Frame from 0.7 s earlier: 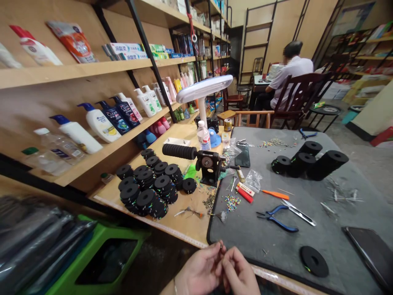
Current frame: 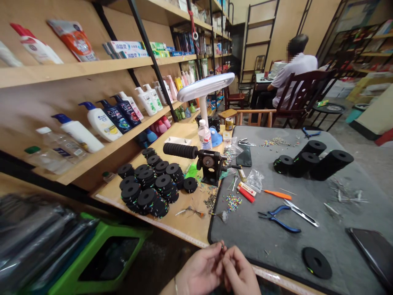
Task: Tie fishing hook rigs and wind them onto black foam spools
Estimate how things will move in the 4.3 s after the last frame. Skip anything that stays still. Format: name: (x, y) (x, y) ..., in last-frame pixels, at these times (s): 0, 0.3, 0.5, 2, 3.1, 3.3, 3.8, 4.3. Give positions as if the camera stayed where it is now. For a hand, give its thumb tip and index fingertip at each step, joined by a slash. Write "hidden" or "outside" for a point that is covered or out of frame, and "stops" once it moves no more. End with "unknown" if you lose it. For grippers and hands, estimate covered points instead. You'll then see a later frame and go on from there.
right hand: (223, 255)/(223, 266) (224, 253)/(224, 265) (224, 253)/(224, 265) (225, 251)/(224, 259) stops

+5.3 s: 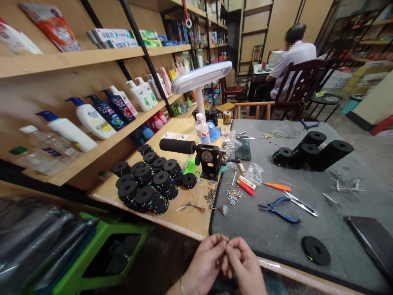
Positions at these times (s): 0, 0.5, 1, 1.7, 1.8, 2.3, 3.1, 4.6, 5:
fishing line rig with small metal swivel: (227, 243) (226, 241) (227, 242) (227, 241) (227, 240) (227, 242) (228, 240) (243, 240) hidden
left hand: (226, 241)/(226, 242) (228, 242)/(225, 240) (227, 240)/(226, 238) (227, 240)/(226, 240) (227, 240)/(226, 240) (227, 239)/(227, 241) (228, 238)/(227, 243) (250, 245)/(244, 249) (249, 251)/(240, 256)
right hand: (227, 243)/(226, 252) (228, 242)/(223, 247) (227, 241)/(226, 249) (227, 244)/(226, 251) (227, 243)/(225, 251) (230, 241)/(226, 250) (226, 242)/(227, 252) (244, 237)/(239, 237) (270, 236)/(264, 237)

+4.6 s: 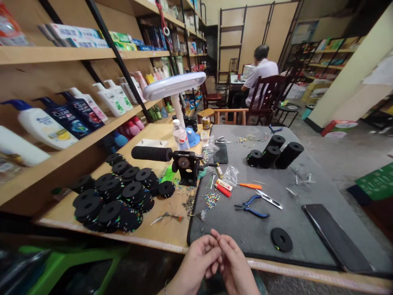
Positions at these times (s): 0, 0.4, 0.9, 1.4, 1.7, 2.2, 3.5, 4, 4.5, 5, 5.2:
silver thread snips: (270, 200) (270, 200) (268, 196) (249, 231) (231, 263) (230, 266) (244, 216) stops
fishing line rig with small metal swivel: (219, 243) hidden hidden hidden (221, 261) (223, 264) (206, 242) (209, 238) (202, 236) stops
left hand: (225, 245)/(220, 251) (224, 252)/(217, 259) (224, 248)/(218, 254) (221, 256)/(219, 261) (222, 262)/(219, 268) (225, 267)/(221, 273) (202, 233)/(203, 234) (205, 229)/(207, 231) (202, 228)/(200, 227) stops
right hand: (220, 239)/(216, 240) (243, 233)/(239, 236) (274, 202)/(271, 203) (262, 251)/(258, 245) (236, 271)/(234, 275) (233, 269)/(234, 281) (211, 244)/(214, 255) (214, 246)/(215, 258) (202, 242)/(202, 252) (199, 240)/(201, 251) (199, 241)/(201, 250)

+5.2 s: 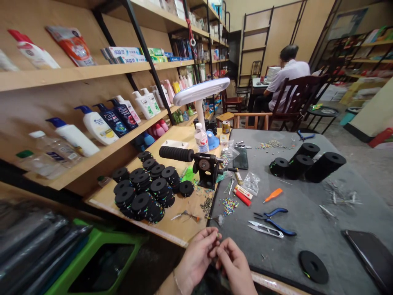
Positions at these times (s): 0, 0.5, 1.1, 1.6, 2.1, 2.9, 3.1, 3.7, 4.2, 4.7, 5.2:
wire bundle of orange line stoppers: (195, 217) (195, 217) (195, 217) (195, 217) (195, 217) (195, 217) (195, 217) (195, 217) (195, 217) (195, 217) (213, 242)
wire bundle of dark line stoppers: (179, 216) (179, 216) (179, 216) (179, 216) (179, 216) (179, 216) (179, 216) (179, 216) (179, 216) (179, 210) (200, 257)
fishing line rig with small metal swivel: (219, 240) (219, 239) (219, 239) (219, 239) (219, 242) hidden hidden (257, 247) stops
right hand: (217, 246)/(217, 256) (216, 244)/(217, 255) (217, 244)/(218, 254) (219, 240)/(219, 251) (220, 239)/(220, 252) (246, 247)/(246, 255) (254, 246)/(253, 251) (235, 262)/(231, 245) (223, 255)/(224, 267) (227, 251)/(228, 262) (227, 255)/(228, 269)

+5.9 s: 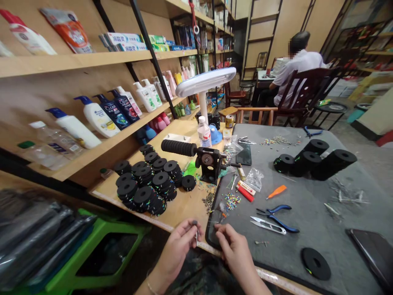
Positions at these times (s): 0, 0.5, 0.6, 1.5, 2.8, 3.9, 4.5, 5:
wire bundle of dark line stoppers: (196, 231) (217, 252) (221, 253) (225, 256) (223, 256) stops
left hand: (199, 226)/(200, 226) (223, 254)/(217, 254) (226, 256)/(219, 257) (231, 259)/(227, 263) (228, 257)/(223, 264) (232, 261)/(227, 266) (231, 262)/(227, 267) (230, 258)/(227, 265)
right hand: (217, 231)/(216, 239) (231, 248)/(231, 258) (233, 252)/(232, 263) (232, 255)/(230, 267) (229, 260)/(232, 276) (231, 254)/(230, 264) stops

